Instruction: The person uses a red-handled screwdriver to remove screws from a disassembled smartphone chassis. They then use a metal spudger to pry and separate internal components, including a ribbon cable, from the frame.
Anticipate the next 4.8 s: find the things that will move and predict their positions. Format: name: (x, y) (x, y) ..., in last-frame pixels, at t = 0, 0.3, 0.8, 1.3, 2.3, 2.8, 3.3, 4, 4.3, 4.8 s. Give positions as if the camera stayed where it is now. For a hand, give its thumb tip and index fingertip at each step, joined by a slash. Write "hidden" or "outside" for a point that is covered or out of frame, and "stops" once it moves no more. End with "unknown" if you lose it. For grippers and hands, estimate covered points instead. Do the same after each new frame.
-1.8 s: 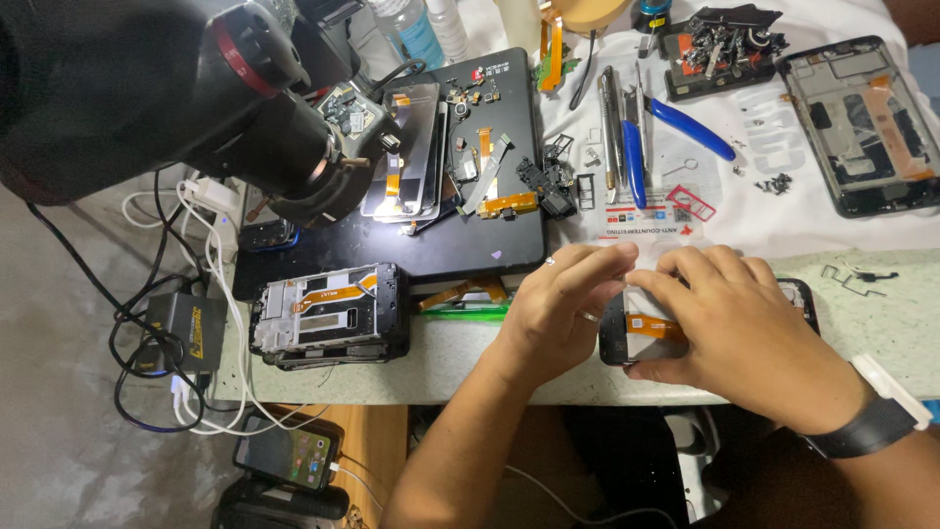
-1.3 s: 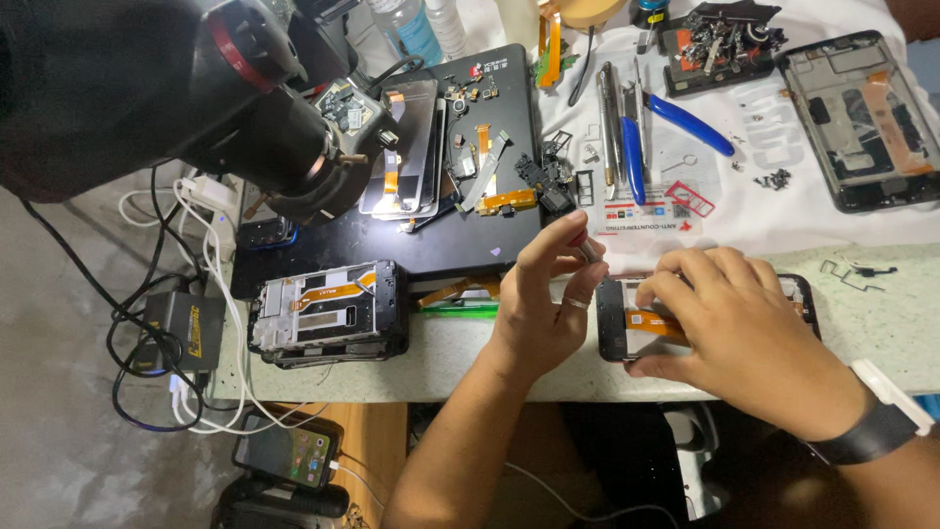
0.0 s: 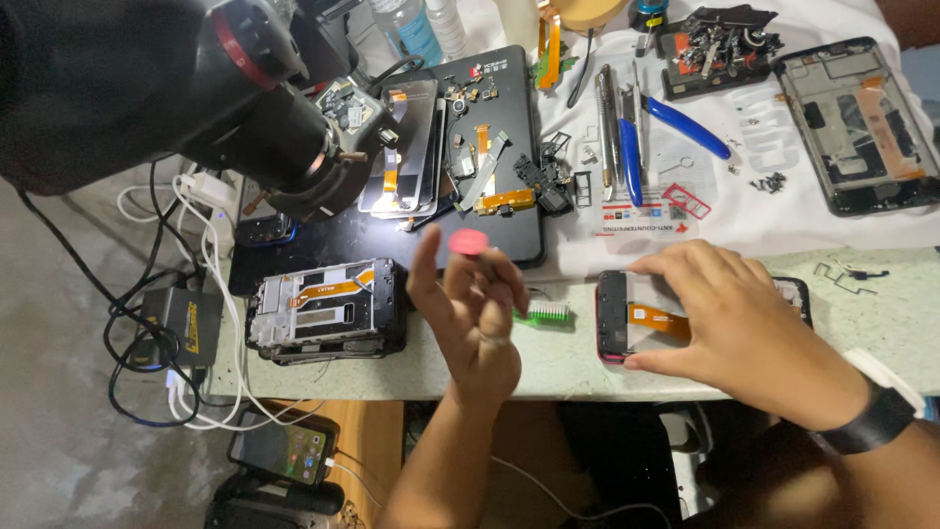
red-capped precision screwdriver: (472, 262) (609, 410) (519, 474) (257, 423) (253, 401) (496, 307) (504, 270) (559, 284) (574, 287) (580, 287)
black phone chassis with orange ribbon cable: (703, 317) (725, 266) (820, 230) (690, 328) (682, 335) (678, 335) (684, 338) (688, 336) stops
red phone back cover with black plate: (702, 322) (702, 322) (612, 382) (330, 304) (317, 297) (476, 205) (478, 184) stops
left hand: (495, 288)/(436, 240) (613, 386)/(614, 370) (521, 430)/(528, 409) (269, 371)/(256, 362) (253, 377)/(250, 351) (463, 297)/(469, 278) (519, 247)/(487, 230) (575, 288)/(552, 270) (588, 292)/(560, 277) (595, 293)/(569, 279)
right hand: (640, 361)/(643, 266) (677, 328)/(675, 215) (757, 314)/(761, 207) (627, 378)/(614, 288) (621, 386)/(611, 294) (615, 385)/(605, 291) (618, 388)/(608, 292) (606, 382)/(601, 279) (607, 386)/(604, 288) (607, 386)/(607, 288)

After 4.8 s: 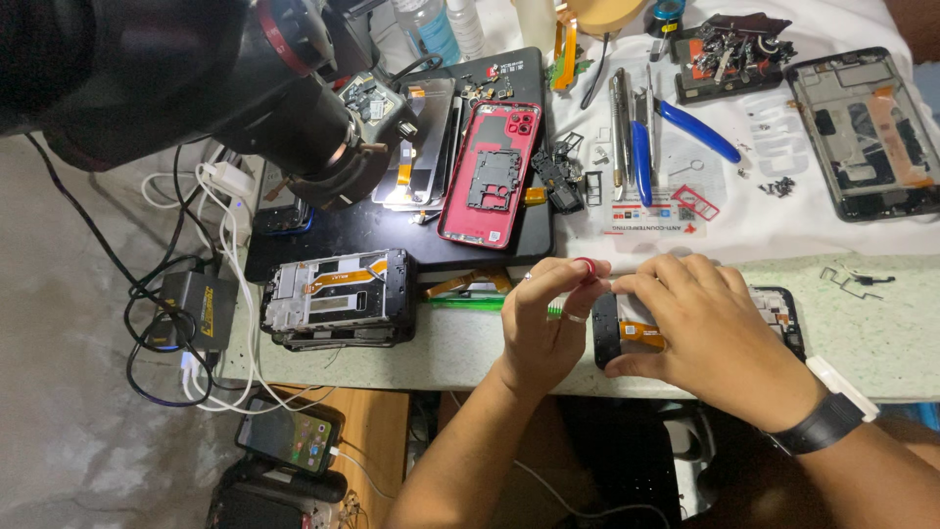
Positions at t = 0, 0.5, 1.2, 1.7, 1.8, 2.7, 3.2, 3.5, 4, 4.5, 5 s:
red-capped precision screwdriver: (587, 275) (630, 251) (634, 242) (637, 251) (643, 247) (656, 243) (664, 245) (657, 240) (651, 242) (650, 244) (631, 240)
black phone chassis with orange ribbon cable: (696, 328) (695, 326) (702, 320) (716, 323) (712, 322) (723, 320) stops
left hand: (602, 282)/(577, 266) (626, 270)/(628, 238) (639, 267)/(643, 237) (641, 277)/(625, 248) (645, 270)/(640, 239) (666, 263)/(661, 231) (659, 262)/(660, 235) (667, 264)/(661, 225) (664, 262)/(652, 225) (657, 268)/(647, 224) (650, 264)/(626, 216)
right hand: (611, 375)/(614, 279) (613, 367)/(634, 290) (618, 363)/(635, 282) (627, 366)/(625, 285) (625, 365)/(643, 282) (635, 361)/(660, 280) (661, 294)/(672, 273) (653, 293)/(663, 276) stops

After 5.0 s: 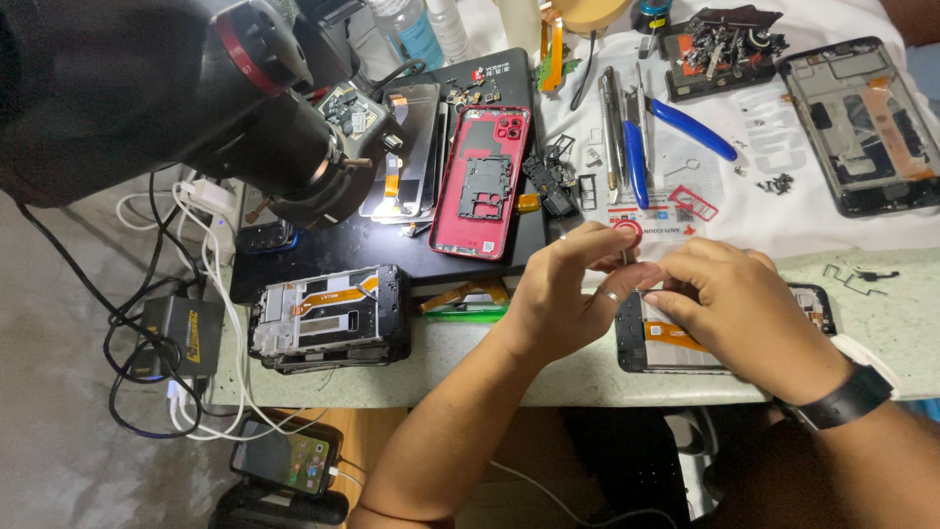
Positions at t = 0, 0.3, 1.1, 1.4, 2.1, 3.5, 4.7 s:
red-capped precision screwdriver: (629, 254) (592, 245) (610, 256) (616, 260) (608, 267) (646, 269) (640, 265)
left hand: (648, 277)/(622, 232) (616, 253)/(573, 220) (624, 273)/(596, 242) (627, 278)/(605, 249) (629, 283)/(606, 259) (649, 289)/(652, 261) (668, 272)/(638, 248)
right hand: (649, 301)/(658, 282) (630, 320)/(637, 310) (646, 385)/(638, 283) (651, 382)/(643, 282) (652, 380)/(647, 279) (651, 383)/(643, 290) (643, 382)/(640, 285)

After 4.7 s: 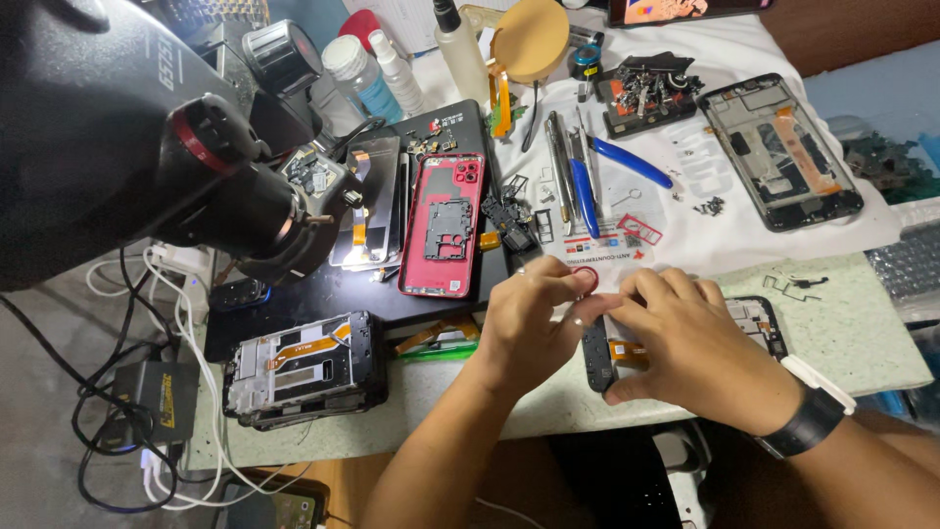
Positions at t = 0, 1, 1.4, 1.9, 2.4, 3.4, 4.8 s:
red-capped precision screwdriver: (585, 291) (580, 293) (585, 287) (586, 285) (578, 290) (579, 294) (559, 284)
left hand: (611, 296)/(580, 276) (602, 303)/(574, 274) (599, 306)/(578, 274) (596, 308)/(578, 277) (605, 306)/(566, 270) (610, 315)/(570, 277) (582, 302)/(538, 264)
right hand: (605, 400)/(593, 309) (611, 405)/(584, 309) (608, 408)/(590, 306) (608, 405)/(596, 306) (612, 404)/(591, 306) (610, 393)/(595, 308) (622, 318)/(614, 305)

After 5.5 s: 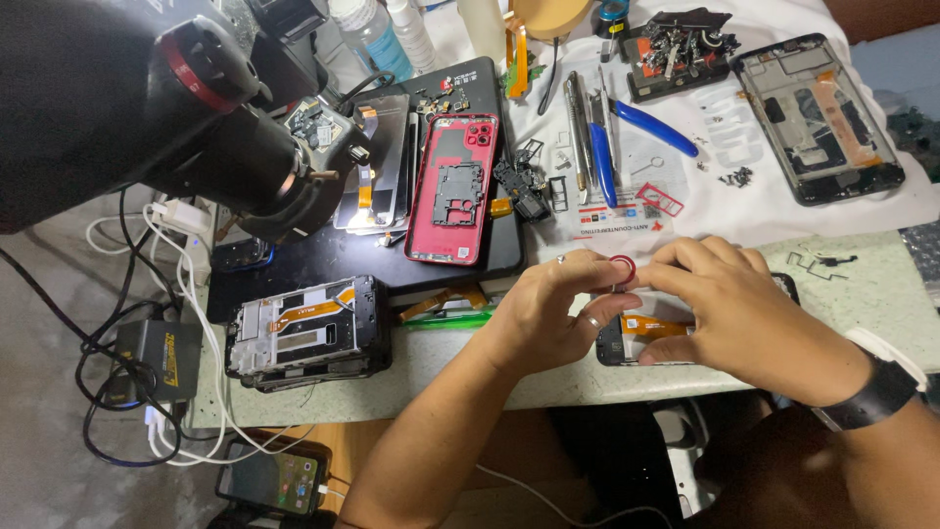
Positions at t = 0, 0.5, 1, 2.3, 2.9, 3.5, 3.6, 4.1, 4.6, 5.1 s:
red-capped precision screwdriver: (618, 281) (621, 283) (636, 292) (631, 289) (640, 284) (642, 282) (627, 289) (637, 290) (626, 286) (634, 289)
left hand: (630, 302)/(610, 266) (634, 305)/(610, 269) (627, 313)/(633, 282) (642, 308)/(624, 283) (649, 307)/(634, 276) (647, 306)/(639, 267) (652, 311)/(635, 268) (646, 314)/(637, 273) (642, 307)/(624, 270) (646, 308)/(632, 269)
right hand: (634, 363)/(624, 281) (637, 360)/(626, 299) (638, 364)/(624, 294) (632, 349)/(628, 305) (632, 324)/(627, 291) (631, 321)/(631, 287) (629, 320)/(623, 285) (634, 325)/(631, 296) stops

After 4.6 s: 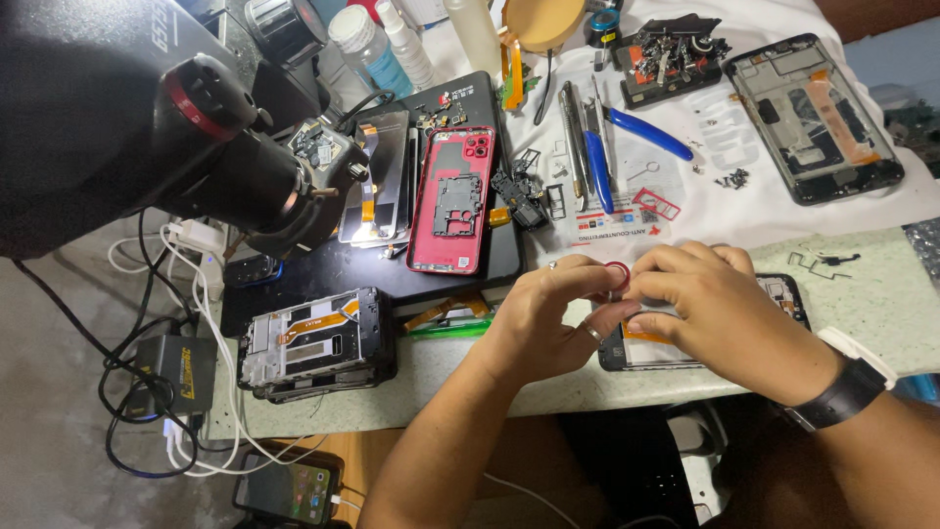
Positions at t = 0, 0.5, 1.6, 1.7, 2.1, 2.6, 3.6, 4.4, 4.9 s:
red-capped precision screwdriver: (614, 289) (623, 292) (568, 268) (569, 269) (567, 269) (585, 273) (603, 280) (609, 286) (607, 288)
left hand: (632, 310)/(610, 273) (636, 311)/(618, 273) (589, 280)/(552, 239) (588, 282)/(554, 241) (588, 280)/(553, 239) (604, 293)/(573, 252) (610, 297)/(605, 270) (614, 305)/(595, 273) (609, 305)/(594, 279)
right hand: (630, 331)/(628, 303) (635, 330)/(624, 299) (627, 379)/(607, 288) (627, 379)/(611, 300) (630, 377)/(611, 290) (626, 377)/(609, 285) (626, 369)/(616, 293) (625, 373)/(618, 306) (624, 373)/(619, 305)

